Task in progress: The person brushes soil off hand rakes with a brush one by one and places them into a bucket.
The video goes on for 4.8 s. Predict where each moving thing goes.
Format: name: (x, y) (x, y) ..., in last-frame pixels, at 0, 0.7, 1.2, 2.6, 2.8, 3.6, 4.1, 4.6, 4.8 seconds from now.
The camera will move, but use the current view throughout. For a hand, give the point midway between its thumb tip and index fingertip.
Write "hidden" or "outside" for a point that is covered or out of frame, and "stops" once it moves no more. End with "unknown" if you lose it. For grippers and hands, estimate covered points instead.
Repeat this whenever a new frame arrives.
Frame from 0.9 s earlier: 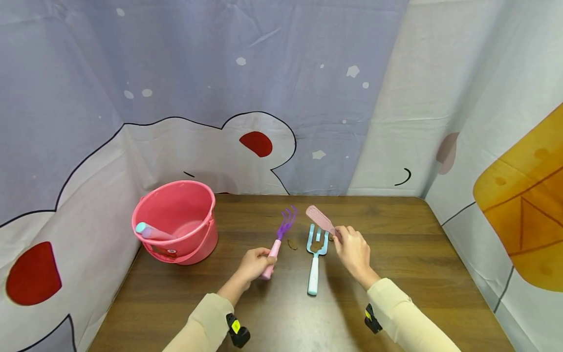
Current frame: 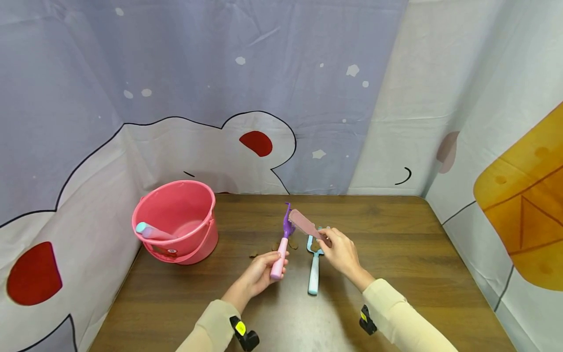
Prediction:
pink brush: (307, 226) (298, 231) (302, 228) (299, 231) (297, 233) (308, 225) (317, 218) (323, 220) (325, 222)
right hand: (318, 236) (310, 239) (313, 236) (309, 240) (307, 242) (316, 236) (324, 229) (331, 231) (332, 233)

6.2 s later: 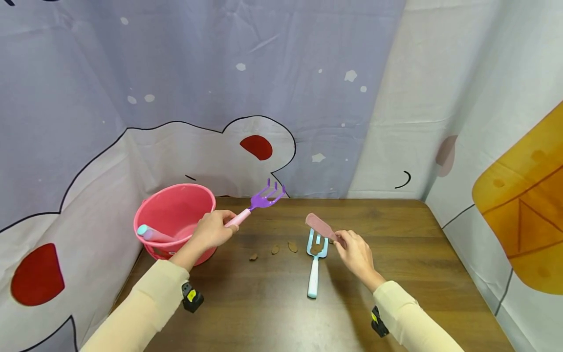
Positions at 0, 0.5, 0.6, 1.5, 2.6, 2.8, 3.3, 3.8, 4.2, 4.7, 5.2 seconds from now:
purple hand rake with pink handle: (247, 211) (232, 203) (228, 201) (179, 197) (172, 217) (173, 218) (182, 224) (179, 232) stops
pink brush: (324, 230) (323, 231) (323, 231) (325, 232) (325, 233) (326, 233) (327, 233) (328, 233) (330, 232) (333, 233) (336, 232)
left hand: (238, 222) (220, 212) (217, 212) (165, 207) (156, 223) (159, 222) (169, 223) (169, 222) (173, 213) (213, 216) (247, 223)
right hand: (333, 238) (333, 238) (333, 238) (335, 239) (336, 240) (336, 241) (337, 240) (338, 241) (341, 241) (344, 242) (347, 241)

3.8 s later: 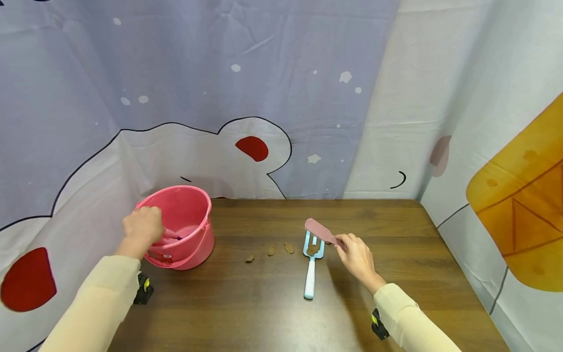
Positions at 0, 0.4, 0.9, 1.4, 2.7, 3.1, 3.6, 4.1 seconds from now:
pink brush: (324, 234) (326, 233) (329, 233) (332, 232) (336, 230) (338, 233) stops
left hand: (164, 225) (167, 216) (209, 218) (243, 224) (296, 258) (306, 269) (306, 273) (301, 274)
right hand: (335, 241) (337, 241) (340, 243) (343, 242) (346, 239) (350, 242) stops

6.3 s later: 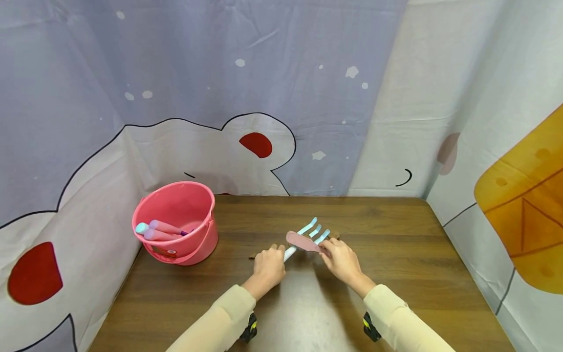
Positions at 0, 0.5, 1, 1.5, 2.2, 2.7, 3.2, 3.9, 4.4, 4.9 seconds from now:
light blue hand rake with white handle: (291, 250) (289, 246) (289, 247) (276, 242) (272, 243) (279, 244) (272, 241) (271, 241) (276, 240) (278, 242)
pink brush: (307, 243) (311, 241) (319, 237) (322, 236) (315, 233) (308, 234) (319, 236) (317, 234) (304, 240) (309, 228)
left hand: (280, 258) (276, 257) (274, 257) (263, 255) (259, 255) (266, 256) (260, 252) (261, 252) (265, 252) (266, 254)
right hand: (320, 250) (325, 244) (331, 241) (335, 241) (327, 239) (322, 241) (332, 242) (330, 243) (319, 246) (321, 236)

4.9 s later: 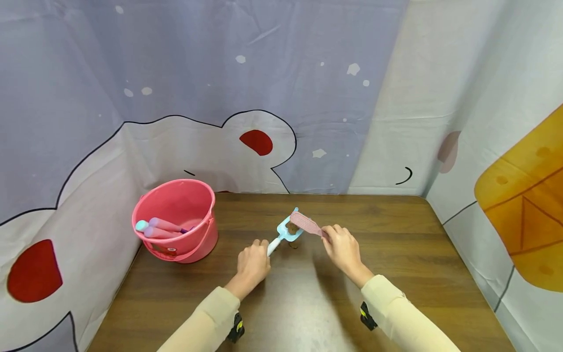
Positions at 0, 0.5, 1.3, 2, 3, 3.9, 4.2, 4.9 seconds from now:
light blue hand rake with white handle: (278, 241) (279, 240) (271, 235) (273, 238) (287, 236) (290, 239) (292, 239) (294, 243)
pink brush: (310, 226) (307, 230) (316, 236) (323, 234) (317, 225) (302, 230) (306, 227) (319, 214)
left hand: (266, 252) (268, 250) (262, 247) (266, 249) (285, 249) (287, 250) (288, 251) (290, 255)
right hand: (322, 234) (320, 237) (329, 243) (336, 240) (329, 235) (313, 236) (317, 234) (329, 225)

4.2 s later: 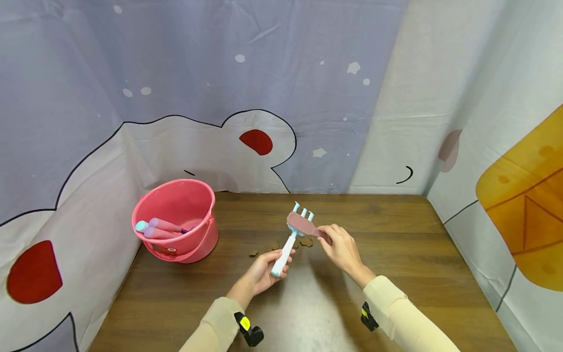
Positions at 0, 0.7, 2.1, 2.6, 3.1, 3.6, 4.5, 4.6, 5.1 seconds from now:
light blue hand rake with white handle: (292, 239) (294, 243) (293, 240) (295, 244) (294, 245) (289, 243) (276, 231) (273, 229) (254, 214)
pink brush: (306, 227) (320, 214) (303, 228) (313, 223) (323, 218) (328, 218) (331, 222) stops
left hand: (288, 251) (290, 255) (288, 254) (291, 256) (288, 258) (282, 257) (265, 239) (261, 235) (241, 219)
right hand: (317, 233) (329, 225) (315, 236) (323, 232) (331, 228) (337, 228) (341, 232) stops

